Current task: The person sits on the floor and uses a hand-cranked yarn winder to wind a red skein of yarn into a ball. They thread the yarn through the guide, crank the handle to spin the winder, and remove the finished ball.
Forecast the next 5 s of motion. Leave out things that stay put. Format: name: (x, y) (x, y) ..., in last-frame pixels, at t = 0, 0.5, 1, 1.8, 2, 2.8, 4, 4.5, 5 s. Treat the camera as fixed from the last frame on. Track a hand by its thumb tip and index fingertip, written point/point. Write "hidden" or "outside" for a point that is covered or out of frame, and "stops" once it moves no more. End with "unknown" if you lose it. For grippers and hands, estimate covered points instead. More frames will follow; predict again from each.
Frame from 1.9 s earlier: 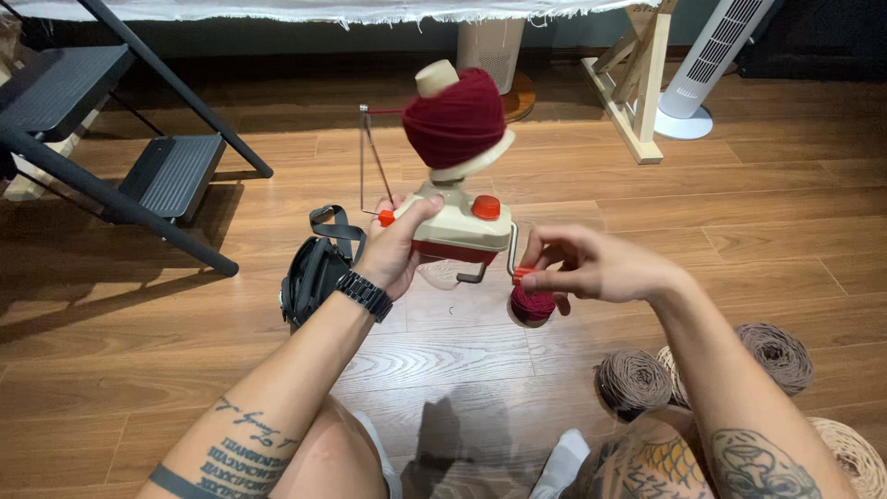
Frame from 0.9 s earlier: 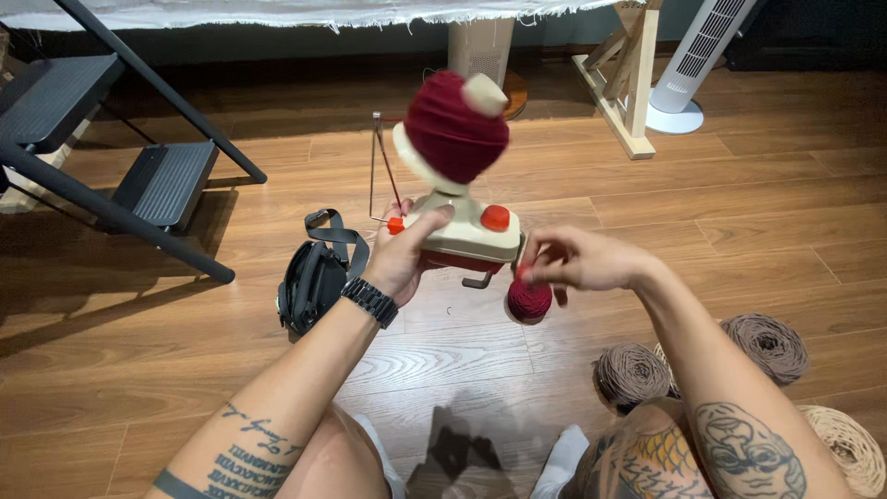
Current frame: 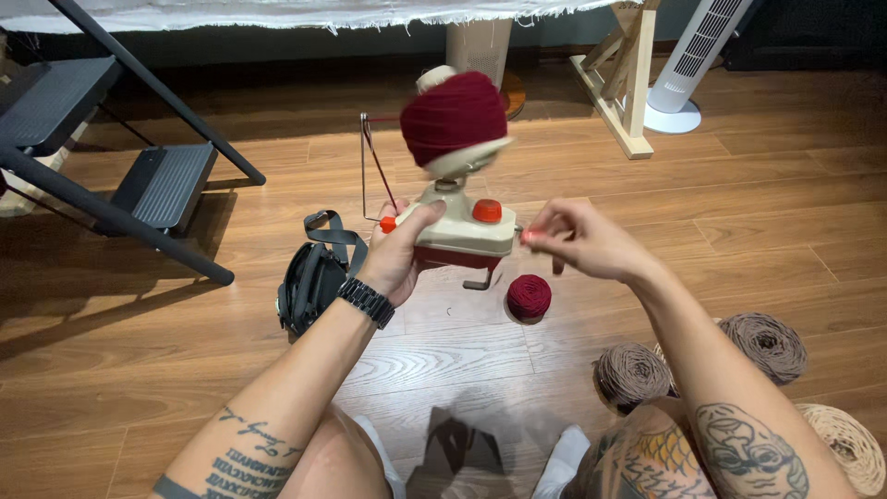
right hand: (523, 251)/(529, 240) (527, 250)/(525, 240) (548, 199)/(553, 190) (534, 220)/(539, 207) (555, 187)/(561, 180) (549, 190)/(556, 181) (532, 256)/(528, 247) (538, 212)/(542, 200) (516, 274)/(518, 263)

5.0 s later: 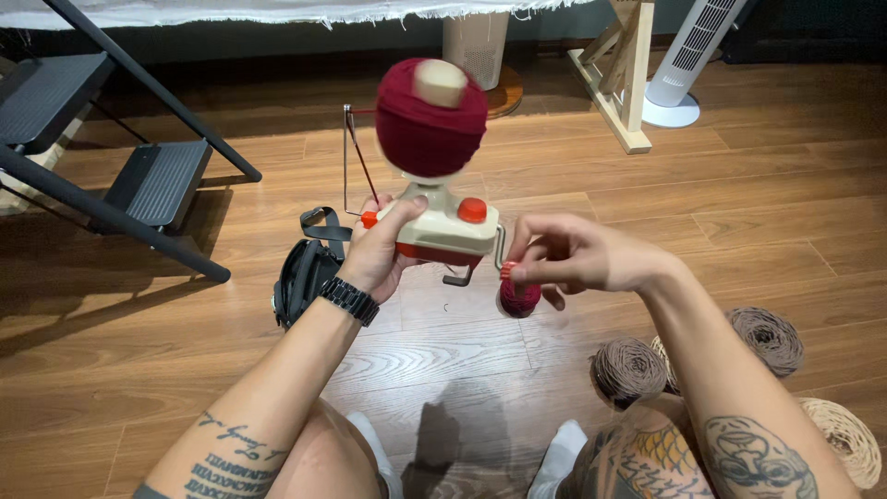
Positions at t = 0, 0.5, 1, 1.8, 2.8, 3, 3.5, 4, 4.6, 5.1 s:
left hand: (424, 199)/(396, 206) (433, 198)/(407, 205) (426, 196)/(401, 200) (427, 200)/(400, 205) (429, 200)/(402, 205) (432, 196)/(408, 203) (421, 197)/(395, 203) (438, 202)/(411, 209) (429, 200)/(402, 206) (435, 193)/(416, 201)
right hand: (511, 268)/(513, 257) (538, 190)/(543, 178) (509, 277)/(513, 268) (515, 275)/(514, 264) (515, 279)/(516, 268) (525, 224)/(525, 212) (508, 262)/(509, 252) (536, 199)/(542, 181) (510, 278)/(512, 270) (553, 172)/(557, 157)

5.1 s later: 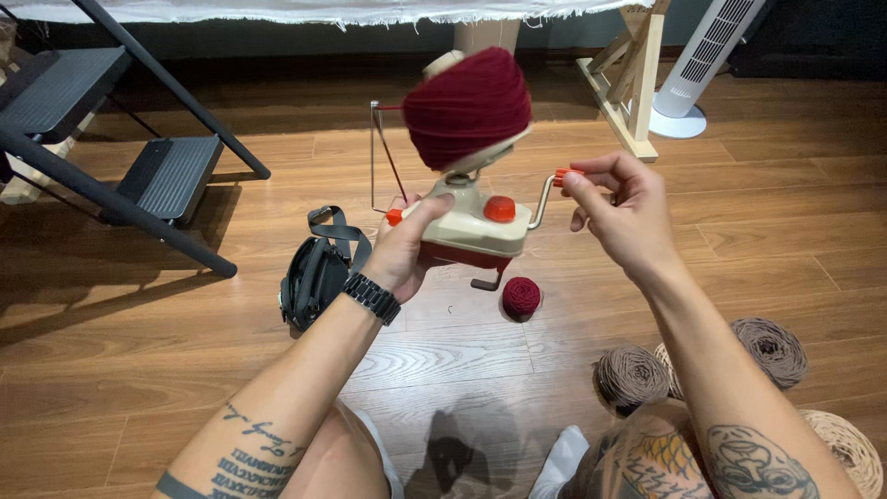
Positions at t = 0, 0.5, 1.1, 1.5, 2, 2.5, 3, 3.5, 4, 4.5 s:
hand-cranked yarn winder with red yarn: (467, 220) (455, 221) (458, 220) (463, 225) (454, 219) (461, 218) (455, 224) (463, 221) (448, 221) (468, 232)
left hand: (450, 195)/(429, 203) (438, 199)/(411, 202) (445, 196)/(416, 201) (453, 203)/(423, 207) (439, 196)/(412, 203) (445, 195)/(422, 203) (440, 199)/(412, 204) (449, 202)/(429, 208) (436, 200)/(413, 207) (450, 208)/(421, 212)
right hand: (566, 178)/(571, 163) (517, 278)/(520, 267) (543, 227)/(545, 221) (529, 249)/(532, 237) (534, 242)/(533, 237) (542, 211)/(545, 198) (527, 259)/(529, 249) (550, 198)/(555, 182) (513, 288)/(514, 273) (562, 192)/(561, 185)

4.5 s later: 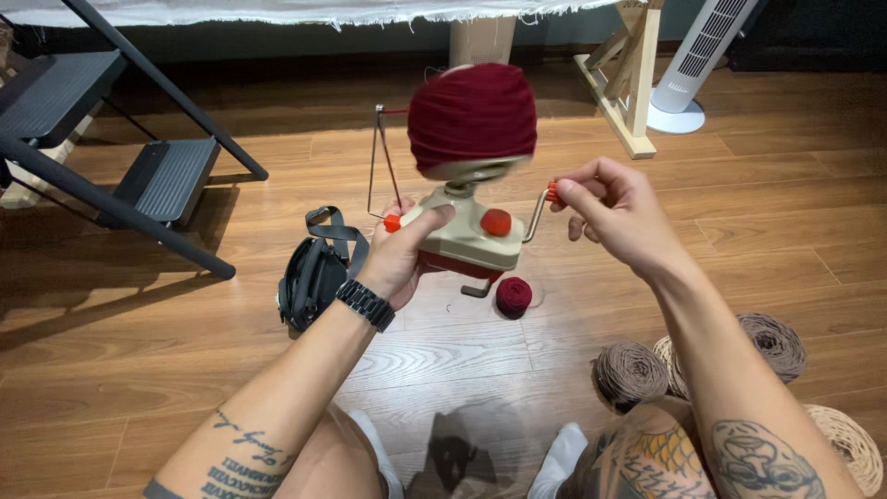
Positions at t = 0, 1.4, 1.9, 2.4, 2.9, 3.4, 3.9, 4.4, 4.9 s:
hand-cranked yarn winder with red yarn: (464, 230) (448, 216) (459, 223) (452, 220) (453, 221) (446, 213) (457, 222) (453, 216) (445, 215)
left hand: (446, 206)/(418, 211) (430, 196)/(402, 202) (444, 198)/(415, 203) (440, 200)/(412, 206) (438, 199)/(408, 204) (431, 195)/(406, 203) (443, 199)/(412, 203) (444, 196)/(417, 201) (428, 195)/(399, 200)
right hand: (558, 189)/(557, 182) (513, 265)/(514, 257) (557, 185)/(560, 174) (522, 256)/(523, 243) (547, 212)/(543, 200) (522, 253)/(523, 242) (558, 190)/(557, 181) (525, 241)/(529, 232) (529, 239)/(527, 230)

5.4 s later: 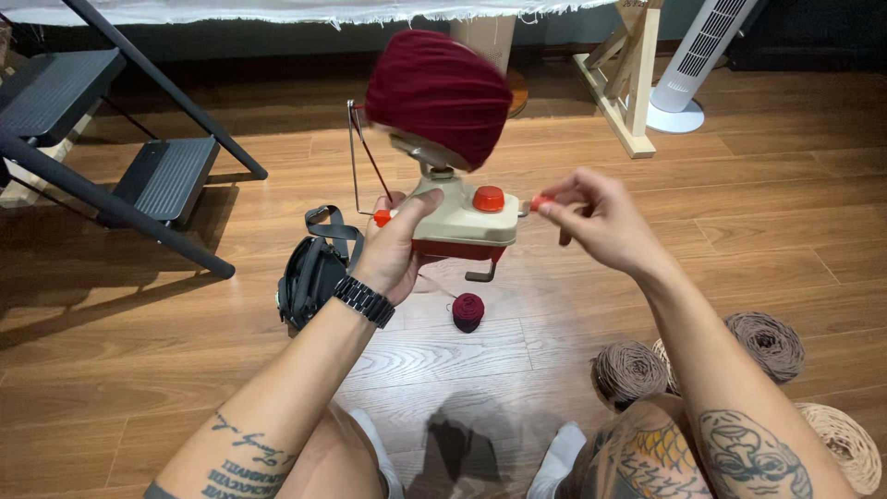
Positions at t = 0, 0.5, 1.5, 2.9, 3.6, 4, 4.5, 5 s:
hand-cranked yarn winder with red yarn: (456, 213) (445, 217) (450, 220) (457, 226) (446, 213) (439, 207) (454, 220) (455, 220)
right hand: (536, 214)/(539, 198) (524, 244)/(526, 230) (535, 238)/(536, 221) (515, 289)/(521, 282) (544, 218)/(546, 197) (522, 251)/(525, 232) (557, 190)/(559, 179) (529, 239)/(533, 231)

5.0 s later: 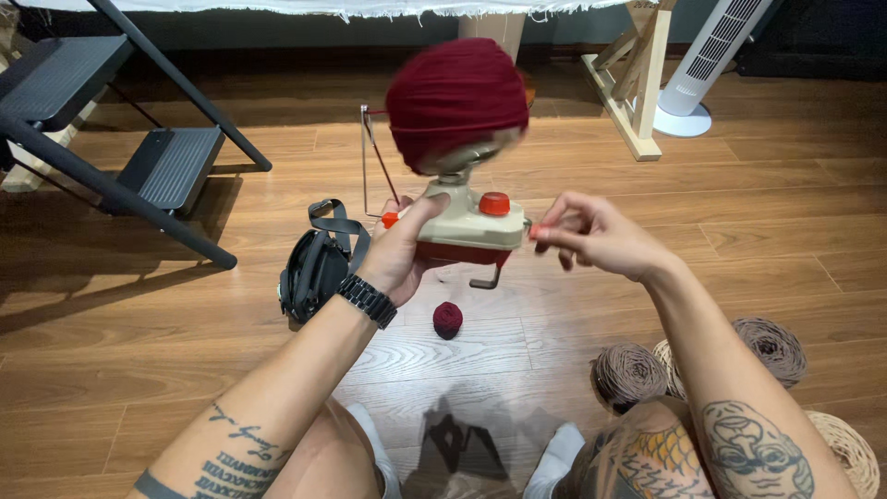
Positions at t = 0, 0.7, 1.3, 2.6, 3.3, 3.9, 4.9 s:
left hand: (451, 196)/(422, 203) (445, 192)/(416, 198) (449, 187)/(411, 193) (463, 205)/(425, 204) (458, 206)/(422, 203) (450, 198)/(409, 197) (436, 189)/(403, 191)
right hand: (537, 238)/(541, 230) (522, 273)/(528, 263) (558, 202)/(565, 201) (540, 238)/(539, 224) (528, 281)/(530, 271) (546, 241)/(550, 242) (520, 274)/(521, 274)

